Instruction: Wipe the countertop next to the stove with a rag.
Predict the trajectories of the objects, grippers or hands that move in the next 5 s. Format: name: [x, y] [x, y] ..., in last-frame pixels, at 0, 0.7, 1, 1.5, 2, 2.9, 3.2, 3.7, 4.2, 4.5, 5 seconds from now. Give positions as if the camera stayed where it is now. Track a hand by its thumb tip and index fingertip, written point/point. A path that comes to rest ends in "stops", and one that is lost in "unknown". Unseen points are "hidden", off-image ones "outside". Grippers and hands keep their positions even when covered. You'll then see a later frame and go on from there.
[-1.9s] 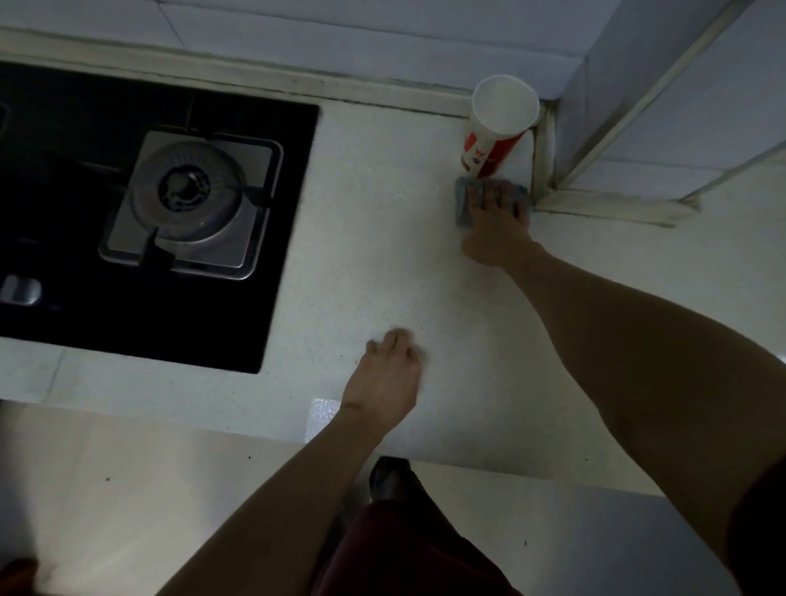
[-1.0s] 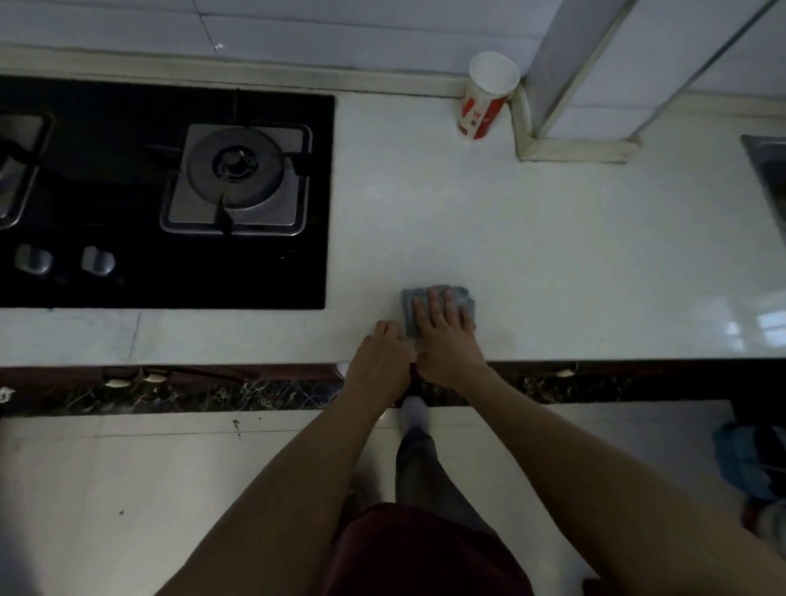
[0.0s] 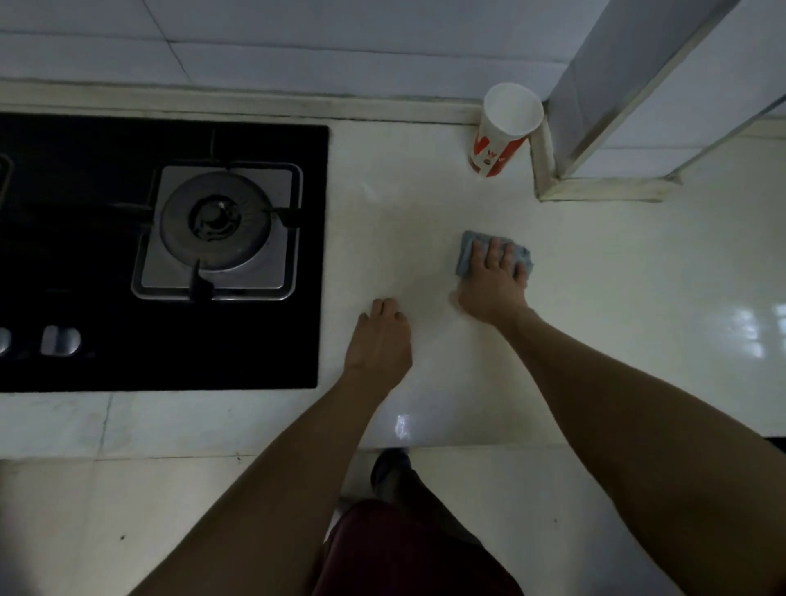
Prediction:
blue-gray rag: [494, 257] [411, 208] [396, 263] [370, 410] [363, 402] [368, 172] [375, 147] [396, 213] [368, 375] [354, 420] [454, 418]
left hand: [397, 332]/[397, 318] [397, 327]/[395, 306] [376, 374]/[377, 363] [316, 469]/[314, 446] [325, 456]/[322, 435] [352, 328]/[354, 310] [350, 325]/[355, 306] [353, 337]/[360, 314] [322, 484]/[320, 442] [304, 485]/[306, 456] [378, 478]/[376, 456]
right hand: [456, 285]/[482, 239] [386, 244]/[391, 192] [382, 302]/[378, 247] [333, 457]/[349, 388] [322, 439]/[342, 379] [358, 199]/[348, 156] [367, 171]/[356, 129] [389, 248]/[378, 198] [354, 414]/[345, 358] [352, 466]/[334, 407] [463, 453]/[434, 406]

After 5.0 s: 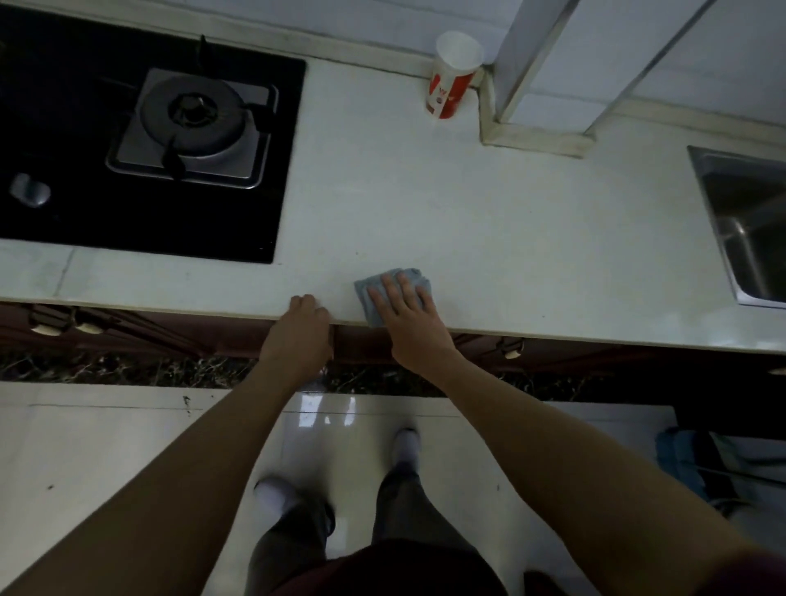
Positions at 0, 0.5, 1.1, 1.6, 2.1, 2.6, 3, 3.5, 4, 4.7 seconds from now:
blue-gray rag: [393, 296] [535, 297] [662, 277] [643, 222] [551, 188] [418, 248] [404, 286] [358, 231] [361, 147] [519, 230]
left hand: [320, 335]/[321, 321] [496, 334]/[495, 321] [545, 327]/[538, 307] [544, 312]/[532, 299] [544, 315]/[532, 297] [453, 340]/[454, 328] [401, 367]/[401, 353] [353, 293]/[355, 287] [340, 252]/[337, 242] [361, 266]/[363, 261]
right hand: [399, 330]/[376, 283] [529, 330]/[524, 282] [648, 298]/[654, 262] [626, 242]/[634, 209] [536, 210]/[540, 172] [418, 284]/[394, 241] [396, 327]/[382, 280] [349, 264]/[336, 219] [358, 169]/[347, 136] [504, 255]/[512, 216]

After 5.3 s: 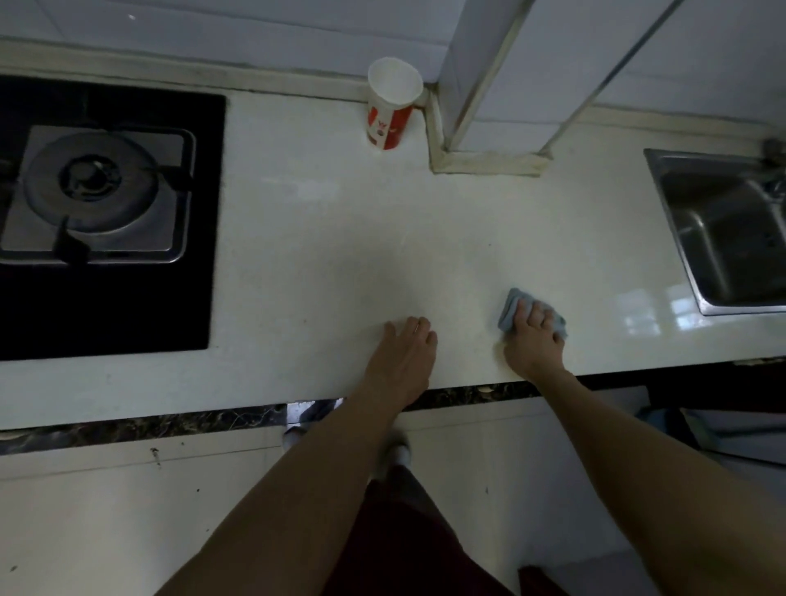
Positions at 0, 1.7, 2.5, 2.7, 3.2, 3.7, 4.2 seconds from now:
blue-gray rag: [532, 316] [377, 249] [547, 297] [487, 333] [450, 324] [494, 247] [643, 277]
left hand: [416, 353]/[427, 322] [444, 344]/[440, 330] [460, 387]/[458, 374] [451, 410]/[452, 383] [455, 409]/[452, 395] [516, 372]/[511, 356] [554, 365]/[552, 348]
right hand: [511, 336]/[527, 301] [395, 272]/[371, 259] [524, 315]/[532, 284] [465, 354]/[466, 318] [435, 347]/[427, 315] [487, 266]/[477, 240] [622, 285]/[630, 264]

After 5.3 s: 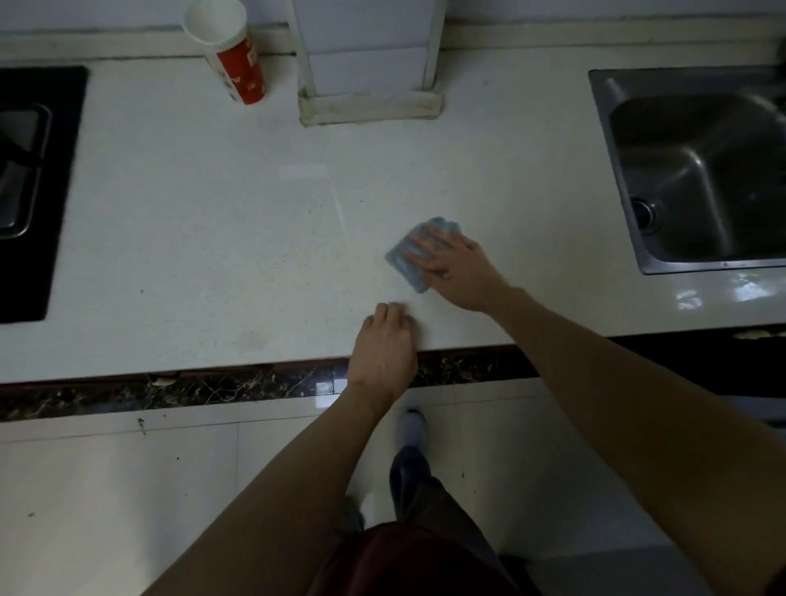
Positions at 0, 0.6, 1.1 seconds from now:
blue-gray rag: [424, 253] [543, 265] [481, 278]
left hand: [401, 346]/[403, 334] [418, 360]/[424, 341] [429, 358]/[422, 343]
right hand: [422, 269]/[412, 259] [520, 271]/[536, 248] [477, 299]/[463, 276]

